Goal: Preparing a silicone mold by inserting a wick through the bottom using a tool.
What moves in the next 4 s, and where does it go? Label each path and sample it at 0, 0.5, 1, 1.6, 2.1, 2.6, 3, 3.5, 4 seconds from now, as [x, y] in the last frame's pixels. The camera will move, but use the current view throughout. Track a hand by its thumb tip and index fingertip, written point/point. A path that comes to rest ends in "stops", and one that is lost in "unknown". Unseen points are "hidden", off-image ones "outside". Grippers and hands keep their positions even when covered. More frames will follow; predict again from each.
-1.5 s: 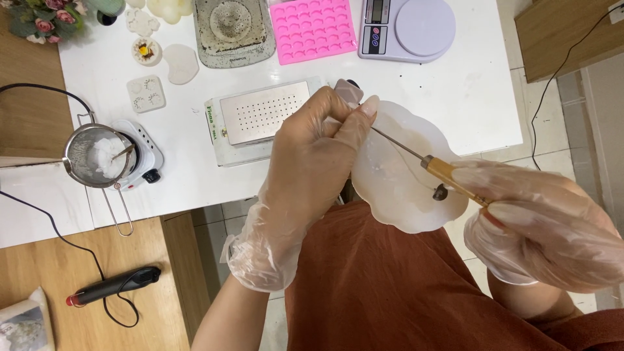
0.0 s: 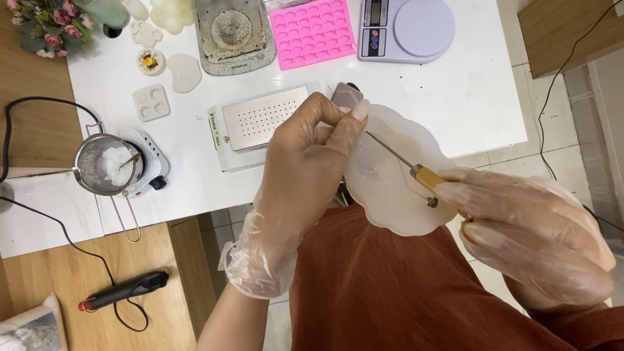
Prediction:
translucent scalloped silicone mold: [398, 171] [397, 172] [401, 189] [355, 173] [300, 134] [297, 125] stops
wooden-handled awl: [426, 176] [420, 173] [434, 180] [370, 151] [315, 125] [316, 119] [314, 120] [313, 122] [309, 131]
thin wick with metal tab: [407, 180] [407, 181] [413, 193] [365, 172] [313, 139] [302, 133] stops
left hand: [363, 116]/[352, 141] [363, 119]/[353, 140] [365, 152]/[368, 137] [321, 152]/[324, 145] [287, 131]/[284, 120] [284, 111]/[281, 105] stops
right hand: [473, 229]/[462, 196] [457, 228]/[465, 205] [484, 217]/[479, 199] [390, 164]/[398, 135] [318, 134]/[317, 116] [312, 125]/[313, 116] [306, 125]/[313, 115] [306, 126]/[311, 116] [301, 135]/[304, 124]

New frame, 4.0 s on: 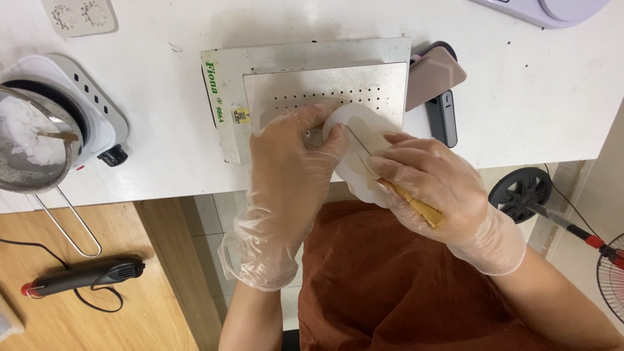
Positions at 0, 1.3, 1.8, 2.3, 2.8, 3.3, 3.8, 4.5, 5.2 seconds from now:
translucent scalloped silicone mold: [363, 154] [368, 148] [369, 148] [371, 147] [373, 147] [374, 146] [374, 147] [373, 147] [371, 160]
wooden-handled awl: [390, 178] [409, 166] [410, 165] [412, 164] [414, 165] [416, 163] [417, 162] [415, 161] [417, 167]
thin wick with metal tab: [364, 162] [372, 156] [374, 155] [375, 154] [377, 154] [378, 154] [378, 154] [377, 154] [376, 172]
left hand: [342, 127]/[329, 110] [344, 121]/[338, 110] [345, 120]/[344, 107] [346, 118]/[342, 108] [350, 118]/[342, 106] [350, 116]/[343, 108] [350, 116]/[345, 105] [350, 117]/[345, 105] [358, 164]/[348, 118]
right hand: [373, 180]/[383, 164] [393, 173]/[404, 155] [395, 170]/[405, 150] [398, 171]/[406, 151] [397, 175]/[408, 152] [400, 172]/[413, 153] [401, 172]/[411, 150] [399, 167]/[410, 149] [399, 171]/[407, 161]

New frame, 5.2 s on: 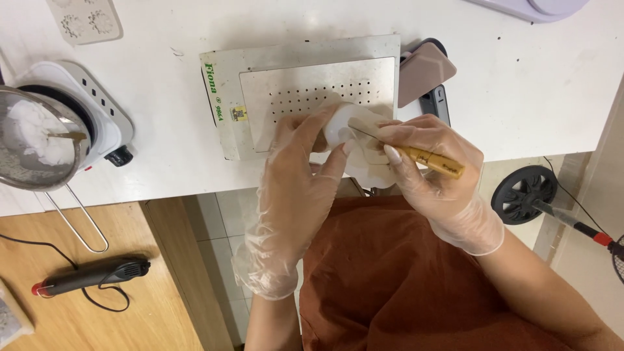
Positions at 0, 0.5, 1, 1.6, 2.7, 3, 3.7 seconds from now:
translucent scalloped silicone mold: [361, 144] [356, 160] [351, 160] [348, 169] [304, 137] [304, 137] hidden
wooden-handled awl: [405, 149] [389, 176] [430, 195] [414, 147] [534, 49] [534, 6] outside
thin wick with metal tab: [367, 156] [375, 168] [382, 180] [373, 172] hidden hidden hidden
left hand: [349, 149]/[338, 105] [343, 157]/[320, 123] [332, 160]/[308, 126] [320, 170]/[304, 136] [486, 77]/[474, 34] [459, 32]/[450, 24] outside/[292, 5]
right hand: [387, 154]/[395, 144] [377, 181]/[379, 168] [400, 189]/[399, 178] [375, 162]/[389, 161] [478, 78]/[492, 54] [478, 50]/[494, 18] [395, 27]/[409, 12]

